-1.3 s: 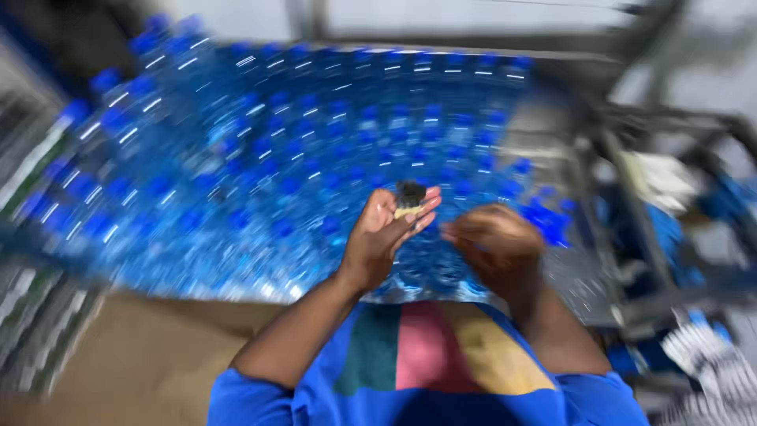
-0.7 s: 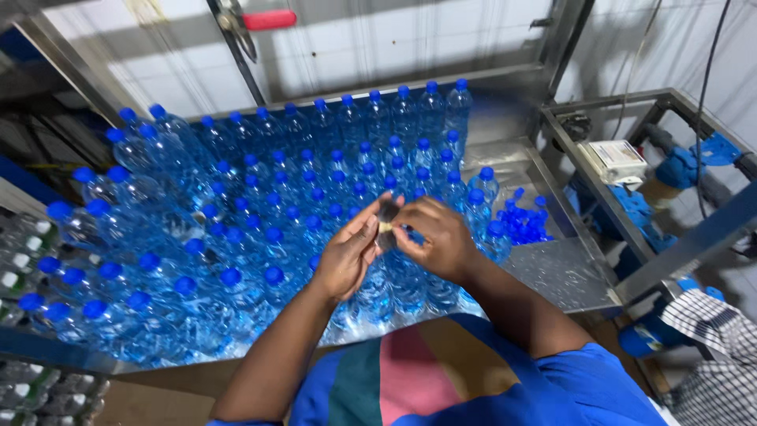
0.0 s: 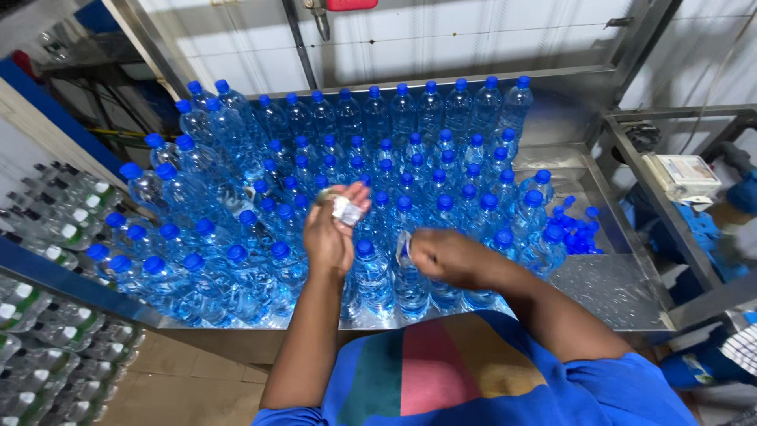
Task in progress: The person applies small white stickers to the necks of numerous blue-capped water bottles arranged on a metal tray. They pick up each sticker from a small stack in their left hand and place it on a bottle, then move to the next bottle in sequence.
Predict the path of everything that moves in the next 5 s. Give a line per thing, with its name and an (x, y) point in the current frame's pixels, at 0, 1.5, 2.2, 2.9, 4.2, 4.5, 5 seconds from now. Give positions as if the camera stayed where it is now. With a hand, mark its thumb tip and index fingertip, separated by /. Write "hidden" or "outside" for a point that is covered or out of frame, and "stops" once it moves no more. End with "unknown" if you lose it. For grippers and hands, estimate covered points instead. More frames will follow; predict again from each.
stack of clear-white plastic stickers: (343, 209) (467, 226) (488, 220) (483, 216) (495, 216) (487, 214) (508, 199)
yellow rubber band: (402, 248) (578, 274) stops
small clear plastic sticker: hidden hidden (506, 224) (551, 230) (547, 232) (549, 231) hidden
left hand: (333, 202)/(343, 194) (464, 224)/(471, 216) (491, 226)/(500, 212) (494, 219)/(496, 213) (506, 219)/(504, 208) (496, 215)/(491, 205) (523, 202)/(520, 192)
right hand: (418, 265)/(427, 268) (475, 232)/(486, 205) (511, 234)/(505, 235) (546, 233)/(548, 225) (533, 241)/(533, 225) (538, 255)/(540, 218) (520, 207)/(531, 188)

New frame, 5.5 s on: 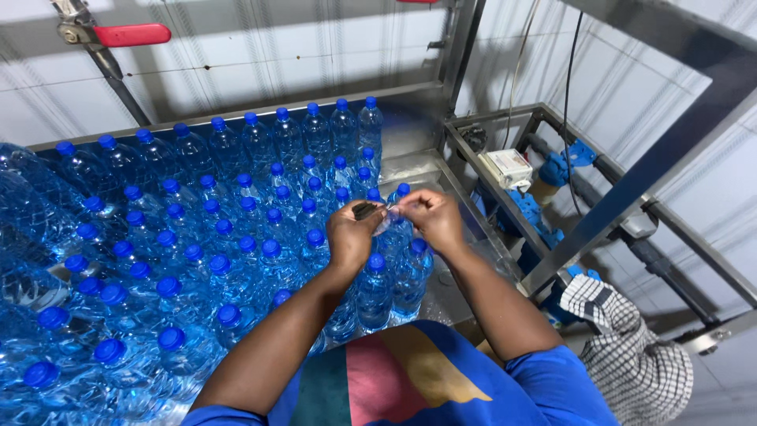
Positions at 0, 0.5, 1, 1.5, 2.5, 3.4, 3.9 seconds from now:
stack of clear-white plastic stickers: (371, 215) (360, 212) (360, 212) (371, 212) (355, 204) (339, 206) (352, 208)
small clear plastic sticker: (389, 214) (407, 206) (394, 211) hidden hidden hidden hidden
left hand: (386, 218)/(383, 211) (373, 206)/(366, 204) (370, 200)/(367, 203) (387, 205)/(384, 199) (366, 209)/(362, 199) (348, 200)/(345, 196) (360, 201)/(358, 199)
right hand: (398, 213)/(402, 205) (415, 213)/(413, 205) (391, 213)/(387, 209) (382, 208)/(383, 199) (389, 200)/(376, 195) (379, 219)/(355, 202) (360, 202)/(358, 190)

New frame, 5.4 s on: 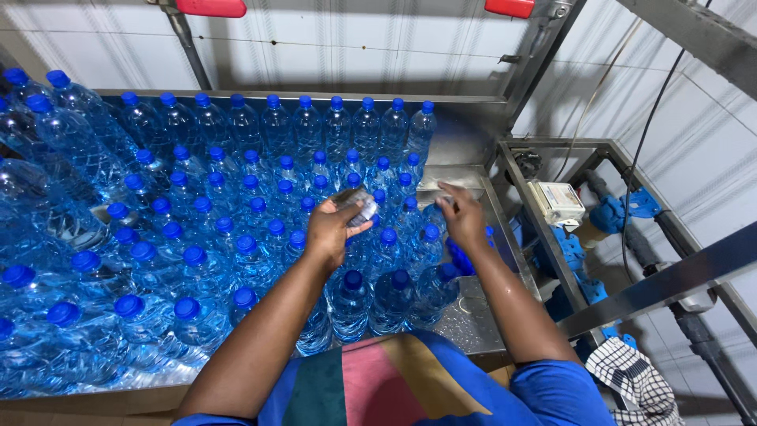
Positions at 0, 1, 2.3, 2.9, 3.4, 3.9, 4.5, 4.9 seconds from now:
stack of clear-white plastic stickers: (357, 207) (363, 191) (356, 188) (346, 188) (339, 185) (337, 182) (345, 180) (344, 182)
small clear plastic sticker: hidden hidden hidden (366, 176) (387, 151) hidden hidden hidden
left hand: (364, 207)/(360, 198) (372, 195)/(373, 188) (369, 185)/(366, 182) (356, 189)/(353, 185) (351, 186)/(347, 183) (354, 183)/(348, 180) (356, 176)/(349, 172) (360, 173)/(351, 172)
right hand: (433, 200)/(433, 179) (394, 191)/(382, 187) (368, 190)/(368, 181) (376, 176)/(366, 172) (377, 156)/(375, 153) (366, 181)/(372, 154) (351, 172)/(348, 168) (355, 183)/(354, 175)

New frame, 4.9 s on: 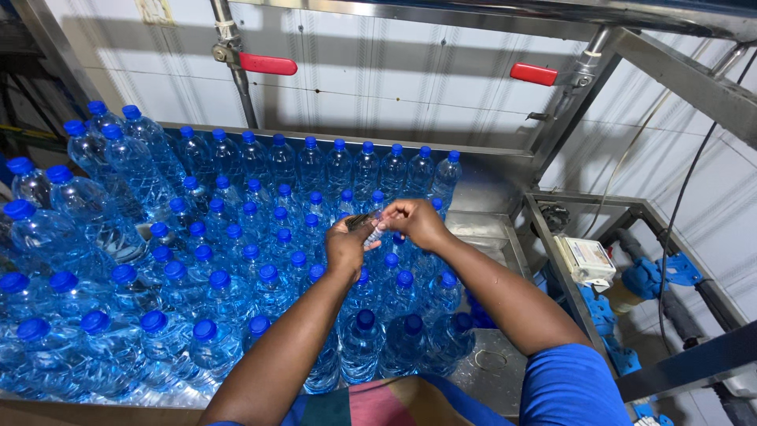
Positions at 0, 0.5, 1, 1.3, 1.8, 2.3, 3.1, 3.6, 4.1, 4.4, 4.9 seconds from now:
small clear plastic sticker: hidden (384, 218) (382, 225) (386, 232) (438, 202) hidden hidden hidden hidden hidden hidden
small clear plastic sticker: hidden hidden hidden hidden hidden hidden hidden (387, 230) (385, 228) (461, 167) (454, 152)
left hand: (381, 219)/(373, 218) (383, 223)/(377, 220) (382, 228)/(379, 224) (379, 233)/(380, 227) (380, 225)/(376, 219) (383, 222)/(380, 218) (383, 229)/(382, 222) (379, 233)/(380, 227) (383, 240)/(383, 234) (378, 235)/(374, 227) (376, 235)/(373, 230)
right hand: (376, 228)/(375, 220) (387, 222)/(385, 211) (385, 230)/(385, 222) (387, 233)/(377, 225) (432, 197)/(428, 195) (418, 213)/(421, 196) (389, 223)/(386, 221) (397, 232)/(390, 230) (397, 228)/(384, 221) (453, 159)/(454, 155) (447, 142)/(450, 143)

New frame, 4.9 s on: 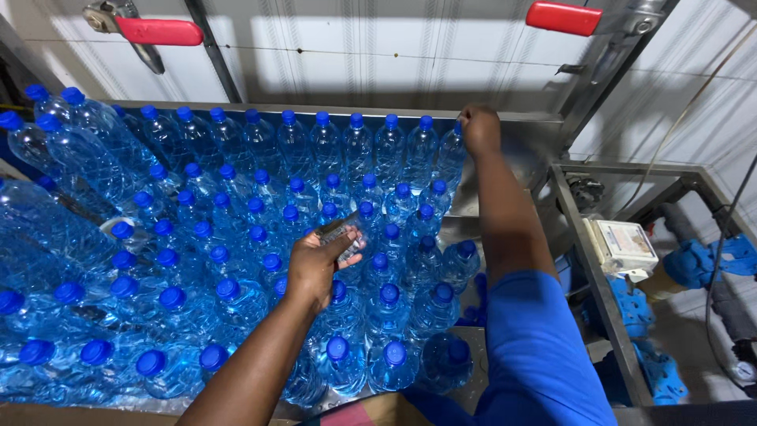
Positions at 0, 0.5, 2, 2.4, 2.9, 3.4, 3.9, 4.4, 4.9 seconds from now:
stack of clear-white plastic stickers: (342, 235) (341, 234) (325, 230) (336, 233) (329, 230) (307, 221) (292, 218) (246, 274) (211, 307)
small clear plastic sticker: hidden hidden (386, 149) (420, 120) hidden hidden hidden hidden hidden
small clear plastic sticker: hidden hidden hidden hidden hidden hidden (306, 209) (372, 76) (376, 113)
left hand: (356, 239)/(353, 231) (355, 233)/(348, 227) (344, 225)/(340, 223) (340, 227)/(346, 226) (334, 227)/(338, 220) (319, 212)/(318, 208) (301, 212)/(302, 211) (252, 263)/(255, 258) (219, 304)/(229, 295)
right hand: (449, 111)/(453, 112) (435, 138)/(441, 96) (388, 149)/(375, 132) (413, 111)/(413, 112) (411, 134)/(411, 97) (318, 224)/(317, 201) (306, 217)/(302, 209) (363, 74)/(356, 66) (374, 106)/(371, 107)

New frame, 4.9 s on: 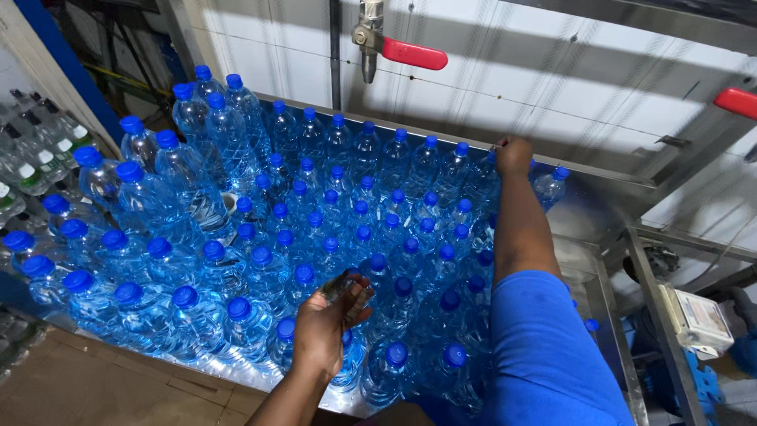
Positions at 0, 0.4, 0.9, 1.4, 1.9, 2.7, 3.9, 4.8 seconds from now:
stack of clear-white plastic stickers: (345, 291) (344, 290) (275, 317) (357, 370) (368, 328) (249, 318) (259, 249) (257, 251)
small clear plastic sticker: hidden hidden hidden hidden (392, 336) (353, 281) hidden hidden
left hand: (357, 290)/(357, 284) (347, 289)/(352, 274) (290, 316)/(293, 309) (376, 381)/(382, 367) (387, 344)/(390, 331) (259, 320)/(267, 307) (259, 249)/(274, 237) (259, 250)/(271, 243)
right hand: (494, 143)/(491, 143) (494, 165)/(484, 131) (288, 356)/(296, 300) (381, 384)/(393, 378) (401, 348)/(406, 333) (372, 288)/(360, 277) (456, 156)/(459, 114) (464, 148)/(451, 136)

